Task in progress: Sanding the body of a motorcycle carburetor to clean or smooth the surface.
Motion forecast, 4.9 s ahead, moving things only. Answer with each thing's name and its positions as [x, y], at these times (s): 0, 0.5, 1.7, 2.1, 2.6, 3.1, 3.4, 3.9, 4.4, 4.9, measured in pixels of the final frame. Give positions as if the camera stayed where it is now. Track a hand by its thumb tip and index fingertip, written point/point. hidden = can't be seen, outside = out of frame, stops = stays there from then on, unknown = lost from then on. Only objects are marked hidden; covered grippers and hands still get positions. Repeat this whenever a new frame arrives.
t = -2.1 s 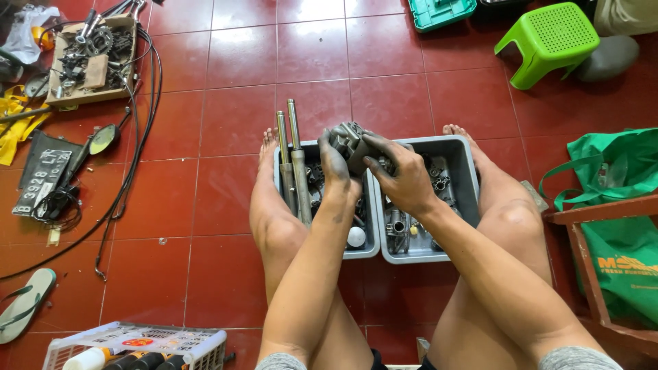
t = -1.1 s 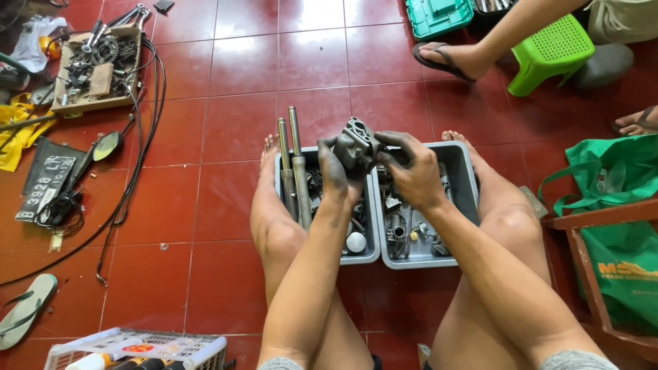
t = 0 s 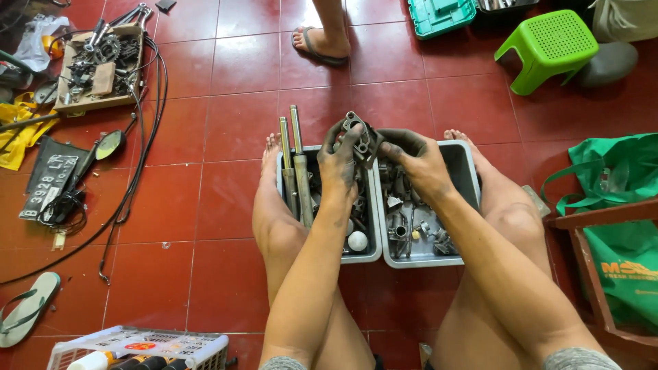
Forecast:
gray metal carburetor body: [360, 139] [359, 140] [367, 138] [385, 150] [395, 153] [394, 160] [391, 155] [361, 141] stops
dark gray sandpaper piece: [381, 144] [377, 155] [390, 139] [402, 137] [407, 127] [410, 132] [421, 124] [418, 132] [439, 119] [409, 127]
left hand: [360, 125]/[349, 120] [368, 125]/[356, 121] [375, 127]/[362, 121] [397, 130]/[377, 123] [388, 125]/[371, 130] [385, 130]/[384, 142] [384, 127]/[388, 142] [336, 121]/[362, 130] [337, 118]/[354, 128] [338, 118]/[353, 127]
right hand: [376, 145]/[376, 131] [379, 144]/[378, 135] [380, 141]/[379, 149] [392, 125]/[388, 138] [400, 117]/[398, 140] [398, 123]/[398, 141] [426, 107]/[417, 112] [415, 119]/[417, 115] [417, 119]/[438, 113] [403, 130]/[411, 113]

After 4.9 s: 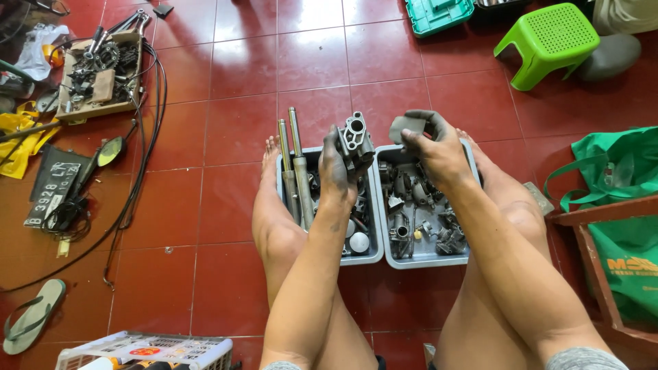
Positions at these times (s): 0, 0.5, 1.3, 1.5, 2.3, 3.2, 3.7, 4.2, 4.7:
gray metal carburetor body: [356, 142] [356, 141] [354, 141] [355, 141] [354, 142] [373, 148] [356, 144] [355, 171] [351, 161]
dark gray sandpaper piece: [407, 128] [398, 142] [395, 139] [400, 144] [400, 147] [411, 132] [361, 164] [369, 177] hidden
left hand: [335, 121]/[350, 130] [334, 123]/[350, 132] [334, 123]/[350, 132] [334, 122]/[350, 131] [333, 121]/[348, 132] [354, 126]/[366, 138] [336, 134]/[351, 141] [337, 140]/[355, 152] [333, 145]/[350, 155]
right hand: [401, 132]/[409, 114] [395, 135]/[404, 129] [389, 137]/[400, 115] [398, 131]/[405, 122] [396, 136]/[400, 126] [394, 130]/[392, 121] [369, 165]/[349, 163] [369, 178]/[350, 164] [356, 196]/[344, 176]

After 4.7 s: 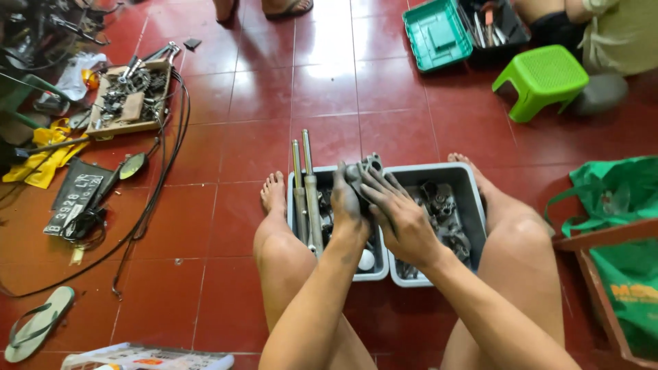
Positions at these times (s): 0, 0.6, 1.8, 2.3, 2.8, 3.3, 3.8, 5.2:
gray metal carburetor body: [362, 174] [361, 180] [373, 180] [389, 183] [391, 176] [374, 174] [359, 162] [370, 160]
dark gray sandpaper piece: hidden hidden [385, 173] [408, 170] [416, 169] [397, 181] [405, 194] [428, 164]
left hand: [346, 159]/[361, 169] [352, 164]/[364, 175] [362, 155]/[373, 166] [378, 153]/[388, 164] [371, 152]/[387, 156] [354, 157]/[368, 161] [338, 149]/[349, 155] [346, 143]/[370, 143]
right hand: [368, 200]/[357, 182] [365, 217]/[367, 172] [387, 182]/[383, 167] [398, 181]/[397, 168] [403, 162]/[409, 152] [392, 173]/[387, 169] [398, 184]/[395, 186] [437, 154]/[440, 154]

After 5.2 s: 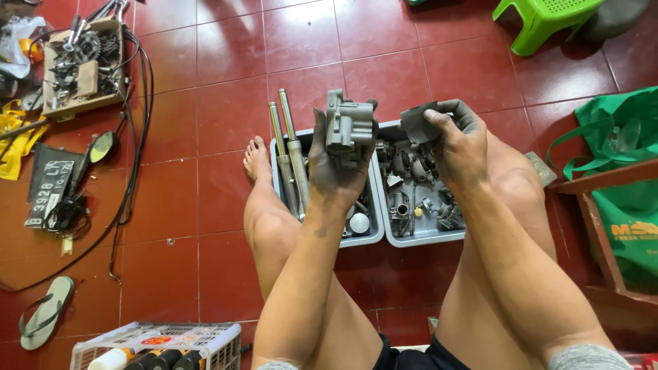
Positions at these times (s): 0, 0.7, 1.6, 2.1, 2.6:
gray metal carburetor body: [349, 126] [367, 140] [345, 144] [377, 148] [366, 153]
dark gray sandpaper piece: [418, 123] [419, 117] [418, 122] [395, 140] [377, 141]
left hand: [318, 108]/[346, 106] [351, 113]/[364, 110] [317, 116]/[337, 123] [358, 122]/[369, 125] [352, 128]/[364, 134]
right hand: [428, 111]/[432, 110] [414, 118]/[414, 111] [425, 122]/[419, 115] [396, 135]/[389, 127] [374, 142]/[365, 135]

